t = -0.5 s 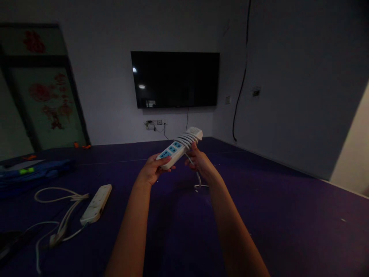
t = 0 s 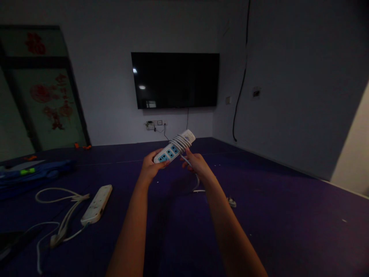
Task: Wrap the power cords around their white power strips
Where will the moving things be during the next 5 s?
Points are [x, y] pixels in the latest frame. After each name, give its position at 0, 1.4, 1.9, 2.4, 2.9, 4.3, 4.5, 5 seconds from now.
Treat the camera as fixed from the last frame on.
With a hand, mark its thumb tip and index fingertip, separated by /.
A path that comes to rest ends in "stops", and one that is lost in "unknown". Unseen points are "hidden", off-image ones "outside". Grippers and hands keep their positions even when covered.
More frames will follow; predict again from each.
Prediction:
white power strip with blue sockets: [175, 148] [184, 151] [182, 152] [175, 156] [174, 155] [175, 150] [176, 151] [178, 149]
left hand: [171, 162]/[165, 150] [165, 148]/[171, 156] [167, 156]/[171, 158] [166, 153]/[174, 162] [167, 151]/[170, 163] [174, 158]/[161, 156] [174, 159]/[162, 155] [148, 144]/[166, 159]
right hand: [185, 146]/[181, 161] [190, 142]/[186, 158] [186, 145]/[185, 160] [175, 157]/[175, 161] [176, 153]/[174, 165] [180, 145]/[174, 163] [180, 145]/[172, 163] [189, 141]/[176, 157]

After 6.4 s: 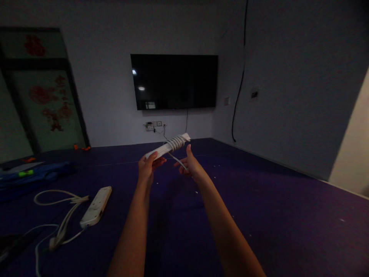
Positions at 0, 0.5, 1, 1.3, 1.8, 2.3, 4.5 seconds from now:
white power strip with blue sockets: [169, 146] [173, 149] [178, 150] [182, 151] [182, 149] [180, 150] [184, 148]
left hand: [158, 152]/[158, 152] [167, 162]/[161, 150] [170, 167]/[166, 148] [171, 167]/[171, 149] [170, 160]/[162, 143] [161, 150]/[173, 155] [179, 165]/[173, 147]
right hand: [189, 145]/[174, 166] [190, 144]/[176, 164] [189, 144]/[178, 163] [189, 144]/[179, 162] [187, 144]/[181, 160] [184, 144]/[179, 162] [187, 143]/[181, 158]

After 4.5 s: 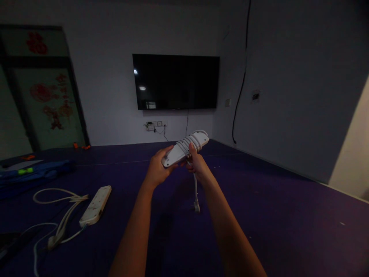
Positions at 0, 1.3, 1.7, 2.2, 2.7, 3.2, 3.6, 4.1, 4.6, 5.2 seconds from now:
white power strip with blue sockets: [185, 148] [181, 149] [176, 147] [176, 145] [181, 142] [180, 143] [186, 144] [187, 145] [178, 150] [176, 151]
left hand: [180, 165]/[174, 147] [165, 150]/[178, 154] [162, 150]/[170, 153] [163, 149]/[169, 152] [173, 152]/[174, 153] [177, 156]/[172, 146] [178, 160]/[174, 145] [181, 163]/[171, 144] [162, 148]/[178, 158] [165, 149]/[179, 157]

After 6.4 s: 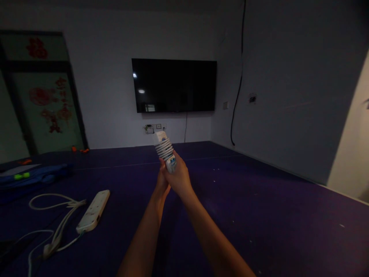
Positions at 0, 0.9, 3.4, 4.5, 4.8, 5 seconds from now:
white power strip with blue sockets: [165, 152] [215, 166] [238, 186] stops
stained off-white power strip: [94, 211] [94, 211] [94, 211] [94, 210] [110, 203] [120, 199]
left hand: [162, 156]/[173, 155] [159, 158]/[163, 163] [109, 185]/[90, 189] [103, 206]/[87, 203] unknown
right hand: [164, 168]/[171, 151] [218, 175]/[220, 168] [260, 193]/[265, 196] [238, 180]/[236, 176] [237, 180]/[234, 175] [234, 178]/[231, 175]

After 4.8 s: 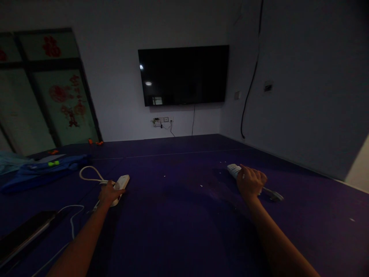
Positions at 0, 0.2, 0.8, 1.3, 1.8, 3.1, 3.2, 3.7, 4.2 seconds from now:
stained off-white power strip: [125, 187] [133, 184] [182, 204] [183, 211] [182, 212] [177, 216] stops
right hand: [242, 171]/[239, 167] [238, 170]/[236, 166] [230, 172]/[226, 167] [226, 173]/[223, 169] [224, 174]/[220, 170] [171, 167]/[166, 164] [169, 164]/[165, 164] [169, 164]/[167, 167] [172, 163]/[171, 167]

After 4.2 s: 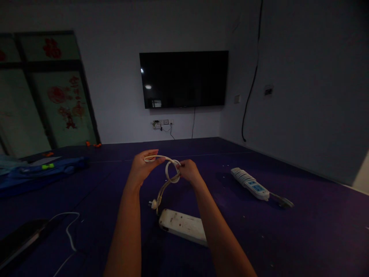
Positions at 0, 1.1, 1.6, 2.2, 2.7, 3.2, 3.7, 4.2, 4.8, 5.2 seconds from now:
left hand: [164, 160]/[159, 152] [167, 168]/[171, 166] [170, 171]/[166, 157] [165, 176]/[164, 159] [166, 183]/[168, 163] [170, 184]/[170, 161] [164, 179]/[168, 164] [166, 188]/[170, 168] [169, 185]/[169, 167] [170, 185]/[169, 168]
right hand: [176, 167]/[175, 171] [175, 165]/[171, 165] [172, 165]/[169, 164] [172, 165]/[169, 164] [172, 170]/[169, 167] [167, 165]/[169, 166] [175, 157]/[169, 169] [175, 158]/[169, 174] [177, 161]/[172, 174] [179, 161]/[173, 174]

